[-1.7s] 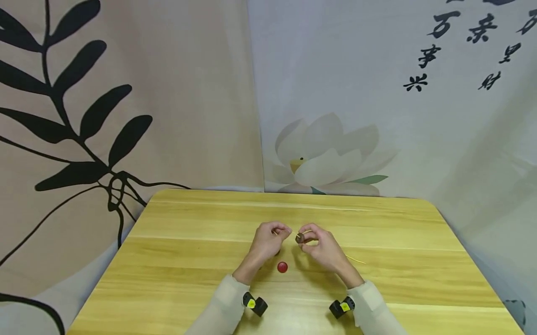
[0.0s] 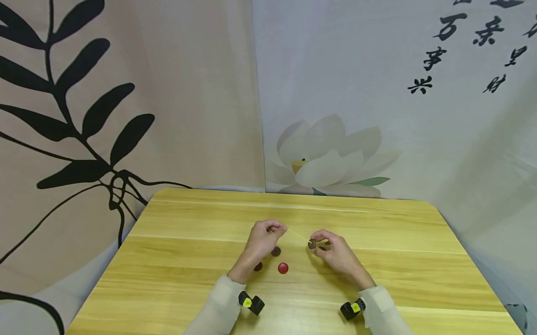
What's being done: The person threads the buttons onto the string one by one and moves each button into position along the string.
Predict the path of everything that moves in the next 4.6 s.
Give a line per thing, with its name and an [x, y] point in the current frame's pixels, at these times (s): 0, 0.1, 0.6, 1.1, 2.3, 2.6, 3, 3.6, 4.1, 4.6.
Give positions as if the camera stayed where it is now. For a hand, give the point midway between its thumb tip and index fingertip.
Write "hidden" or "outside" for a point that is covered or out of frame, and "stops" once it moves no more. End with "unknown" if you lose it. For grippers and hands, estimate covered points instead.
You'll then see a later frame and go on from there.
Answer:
thin yellow string: [302, 237] [302, 238] [303, 236] [303, 236] [302, 244] [303, 246] [305, 249] [306, 242] [306, 245] [303, 249]
right hand: [306, 245] [307, 245] [311, 248] [316, 248] [313, 248] [312, 247] [301, 239] [286, 235] [288, 239] [288, 239]

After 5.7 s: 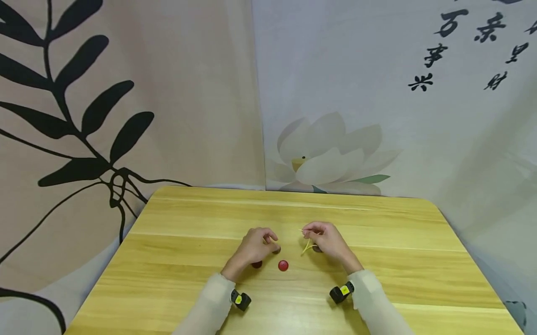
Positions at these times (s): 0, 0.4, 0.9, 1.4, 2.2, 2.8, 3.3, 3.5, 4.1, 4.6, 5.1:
round brown button: [277, 248] [277, 248] [276, 248] [276, 249] [275, 247] [273, 242] [271, 235] [270, 234] [271, 227] [274, 226] [279, 227]
left hand: [273, 244] [273, 245] [272, 246] [271, 248] [268, 246] [265, 239] [264, 233] [262, 232] [264, 227] [267, 226] [271, 227]

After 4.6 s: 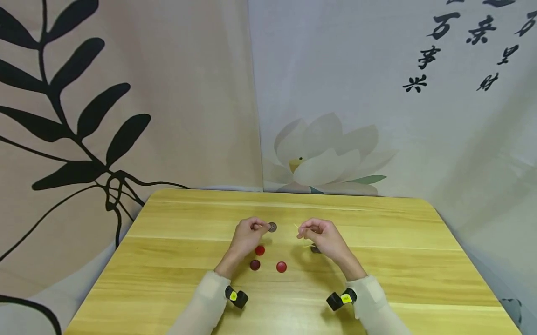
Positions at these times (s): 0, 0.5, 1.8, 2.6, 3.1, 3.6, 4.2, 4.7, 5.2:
round brown button: [272, 227] [277, 228] [283, 228] stops
left hand: [264, 227] [269, 229] [276, 230] stops
right hand: [295, 231] [293, 235] [287, 237] stops

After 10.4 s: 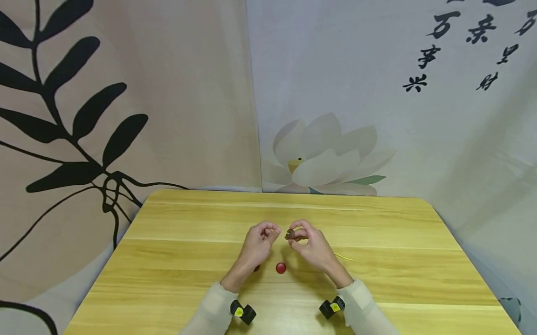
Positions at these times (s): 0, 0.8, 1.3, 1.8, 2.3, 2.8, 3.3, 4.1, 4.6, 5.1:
round brown button: [289, 234] [293, 233] [293, 235] [294, 235] [296, 235] [297, 235] [300, 237] [302, 241] [303, 243] [305, 246]
left hand: [275, 231] [272, 228] [270, 229] [269, 229] [269, 226] [267, 227] stops
right hand: [284, 236] [287, 236] [287, 237] [288, 237] [290, 237] [291, 236] [295, 237] [297, 242] [298, 244] [300, 246]

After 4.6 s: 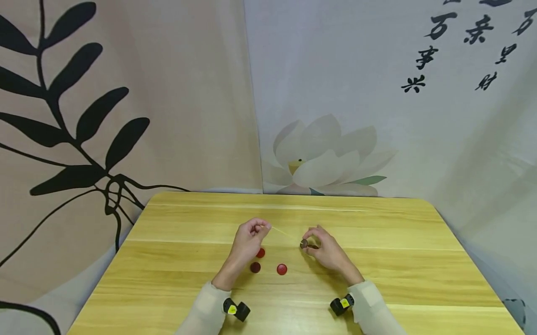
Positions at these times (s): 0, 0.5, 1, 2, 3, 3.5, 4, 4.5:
thin yellow string: [290, 236] [290, 238] [290, 241] [293, 248] [296, 246] [294, 238] stops
right hand: [299, 245] [301, 247] [301, 251] [301, 251] [286, 234] [277, 235] stops

